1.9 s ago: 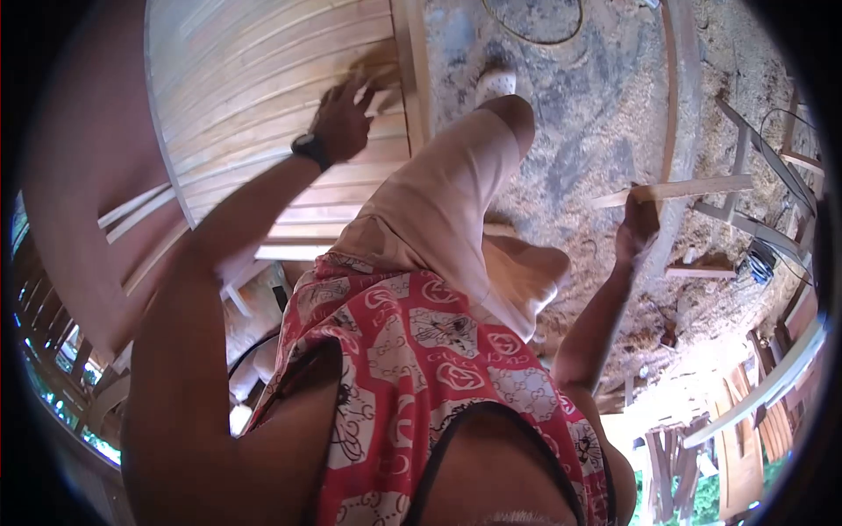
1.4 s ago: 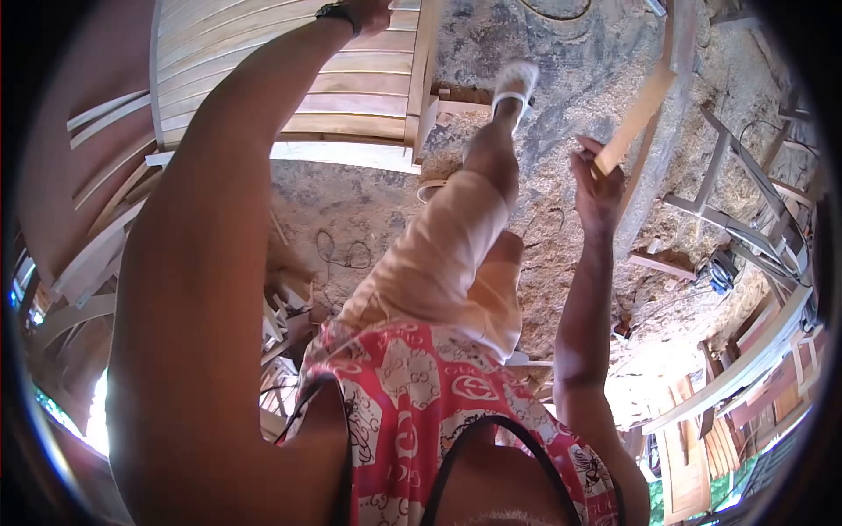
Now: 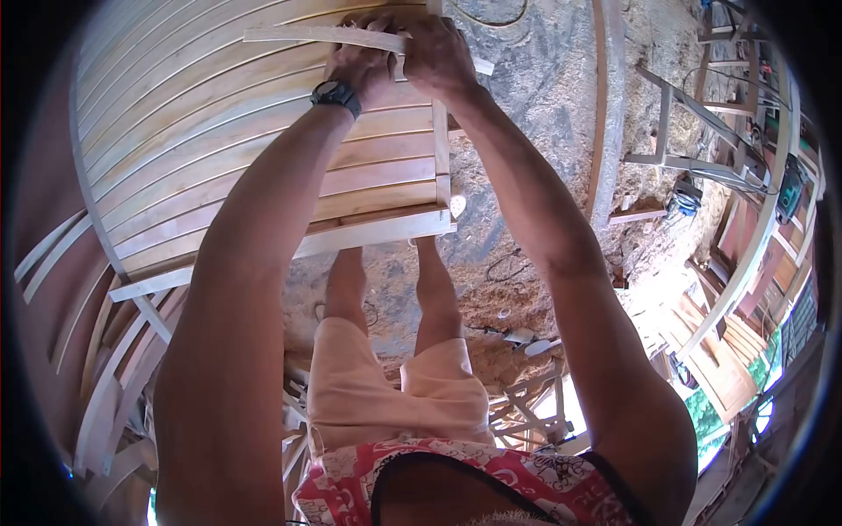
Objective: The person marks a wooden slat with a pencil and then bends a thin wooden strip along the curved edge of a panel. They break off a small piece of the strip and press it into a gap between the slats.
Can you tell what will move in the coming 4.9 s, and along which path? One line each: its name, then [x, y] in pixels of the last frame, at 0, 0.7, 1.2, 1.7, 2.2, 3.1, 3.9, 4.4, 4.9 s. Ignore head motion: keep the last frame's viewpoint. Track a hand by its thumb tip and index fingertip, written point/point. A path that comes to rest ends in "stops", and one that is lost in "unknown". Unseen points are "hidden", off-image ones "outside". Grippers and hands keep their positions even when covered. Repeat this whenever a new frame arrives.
thin wooden strip: [368, 39] outside outside outside outside [512, 38] [539, 24] [516, 92] [530, 75]
left hand: [396, 49]/[403, 26] [399, 54]/[396, 20] [397, 51]/[398, 22] [400, 49]/[397, 24] [398, 45]/[398, 29] [404, 78]/[396, 40] [408, 80]/[405, 67] [407, 99]/[403, 65] [410, 102]/[407, 90]
right hand: [409, 49]/[409, 26] outside [434, 13]/[435, 9] [429, 15]/[429, 10] [429, 16]/[428, 11] [442, 47]/[436, 37] [455, 51]/[450, 47] [442, 84]/[437, 73] [444, 79]/[438, 70]

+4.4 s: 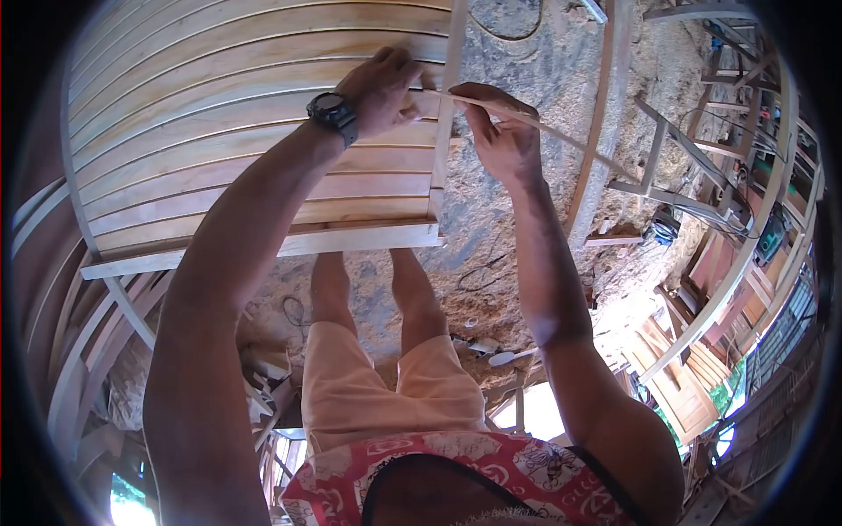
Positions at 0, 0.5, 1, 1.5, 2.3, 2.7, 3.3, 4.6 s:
thin wooden strip: [533, 122] [550, 108] [579, 104] [533, 161] [526, 149] [523, 153] [763, 319] outside
left hand: [414, 107]/[417, 71] [417, 111]/[416, 98] [413, 111]/[416, 90] [414, 136]/[417, 103] [413, 134]/[420, 107] [411, 135]/[419, 110] [412, 200]/[402, 166] unknown
right hand: [458, 101]/[455, 88] [461, 95]/[457, 86] [482, 103]/[475, 95] [458, 138]/[452, 127] [458, 135]/[452, 126] [461, 134]/[455, 129] [737, 337]/[732, 315] outside

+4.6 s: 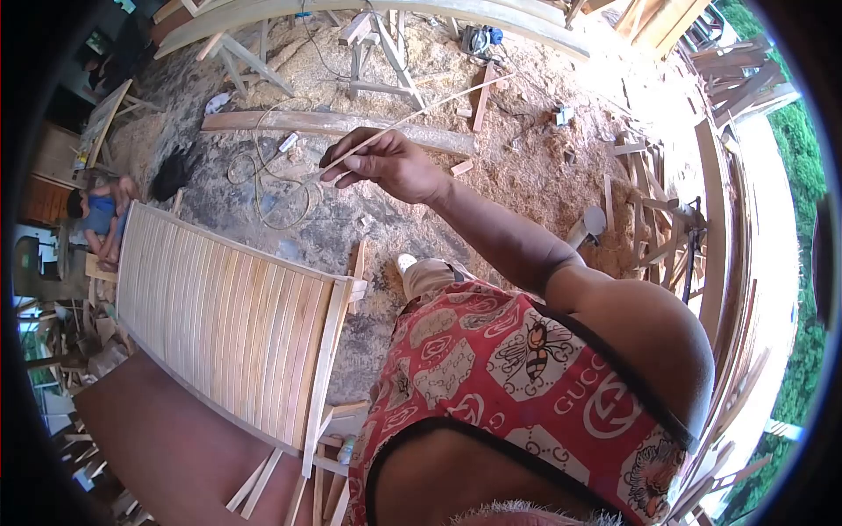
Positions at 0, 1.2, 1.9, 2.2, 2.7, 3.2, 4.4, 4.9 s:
thin wooden strip: [410, 117] [426, 38] [438, 40] [454, 42] [380, 55] [225, 137] [131, 138] [122, 137]
left hand: [217, 258]/[215, 246] [146, 86]/[158, 68] [395, 322]/[392, 324] [399, 313]/[392, 310] [385, 320]/[382, 307] [266, 230]/[266, 235] [116, 176]/[120, 172] [132, 206]/[136, 210]
right hand: [347, 159]/[328, 159] [438, 42]/[420, 33] [439, 43]/[422, 41] [426, 52]/[413, 50] [366, 74]/[362, 85] [240, 135]/[246, 132] [125, 147]/[128, 152] [121, 141]/[123, 143]

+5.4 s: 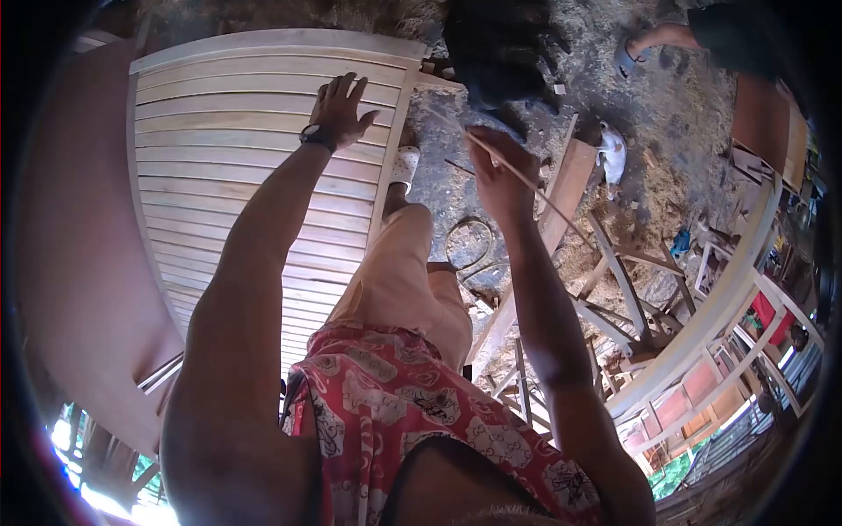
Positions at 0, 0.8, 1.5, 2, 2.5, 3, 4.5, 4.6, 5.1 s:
thin wooden strip: [516, 172] [438, 39] [433, 42] [435, 53] [433, 38] [438, 77] [455, 51] [449, 58] [431, 53]
left hand: [373, 111]/[364, 80] [375, 102]/[373, 76] [374, 77]/[371, 65] stops
right hand: [470, 139]/[472, 130] [396, 58]/[396, 54] [396, 61]/[401, 55] [393, 65]/[393, 58] [416, 48]/[412, 35] [455, 85]/[444, 71] [415, 61]/[417, 55] [408, 65]/[409, 60] [395, 63]/[395, 60]

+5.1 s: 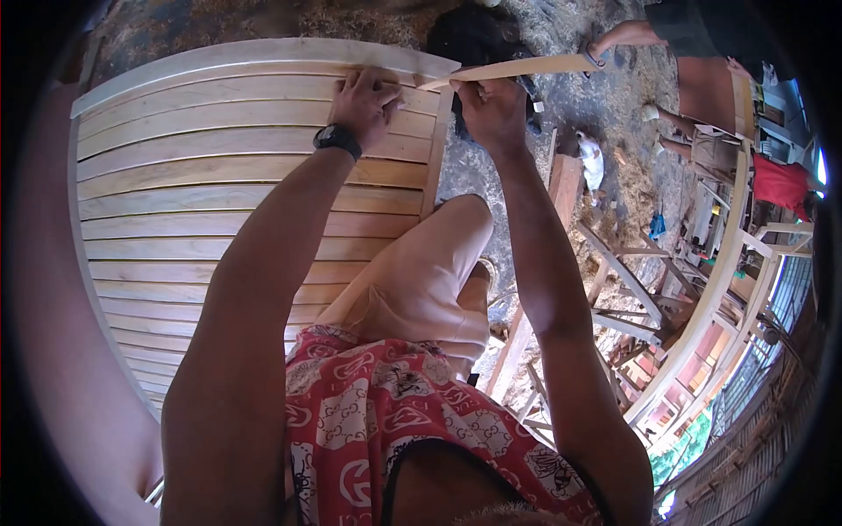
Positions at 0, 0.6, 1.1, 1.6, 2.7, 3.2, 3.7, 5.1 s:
thin wooden strip: [507, 68] [634, 161] [510, 319] hidden hidden [488, 305] [537, 305] [551, 336]
left hand: [398, 103]/[399, 93] [395, 93]/[396, 91] [618, 244]/[634, 220] outside outside [573, 431]/[583, 431] [533, 335]/[530, 320] [531, 324]/[557, 297]
right hand: [458, 78]/[456, 75] [601, 190]/[616, 189] [492, 351]/[497, 340] [463, 342]/[466, 336] [464, 330]/[464, 329] [482, 319]/[482, 318] [502, 348]/[504, 350] [543, 373]/[547, 364]

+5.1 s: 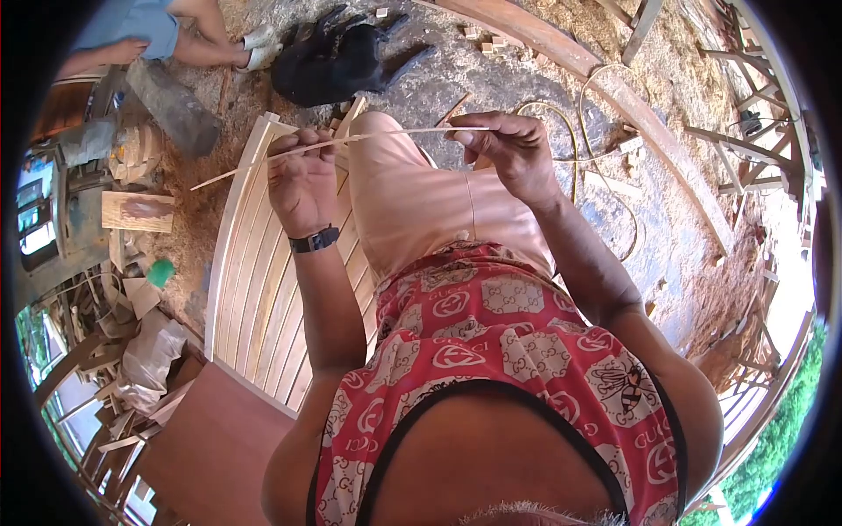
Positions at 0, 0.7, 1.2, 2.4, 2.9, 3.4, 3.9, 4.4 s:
thin wooden strip: [335, 141] [296, 145] [244, 120] [233, 145] [237, 147] [213, 136] [228, 133] [225, 140]
left hand: [290, 174]/[288, 139] [340, 169]/[342, 160] [258, 208]/[248, 206] [257, 205]/[246, 204] [262, 199]/[249, 199] [264, 200]/[250, 199] [262, 199]/[251, 199] [264, 192]/[249, 193]
right hand: [463, 138]/[453, 127] [388, 178]/[376, 165] [235, 174]/[233, 170] [245, 183]/[244, 182] [246, 183]/[244, 183] [233, 173]/[231, 173] [245, 172]/[243, 172] [243, 176]/[240, 174]

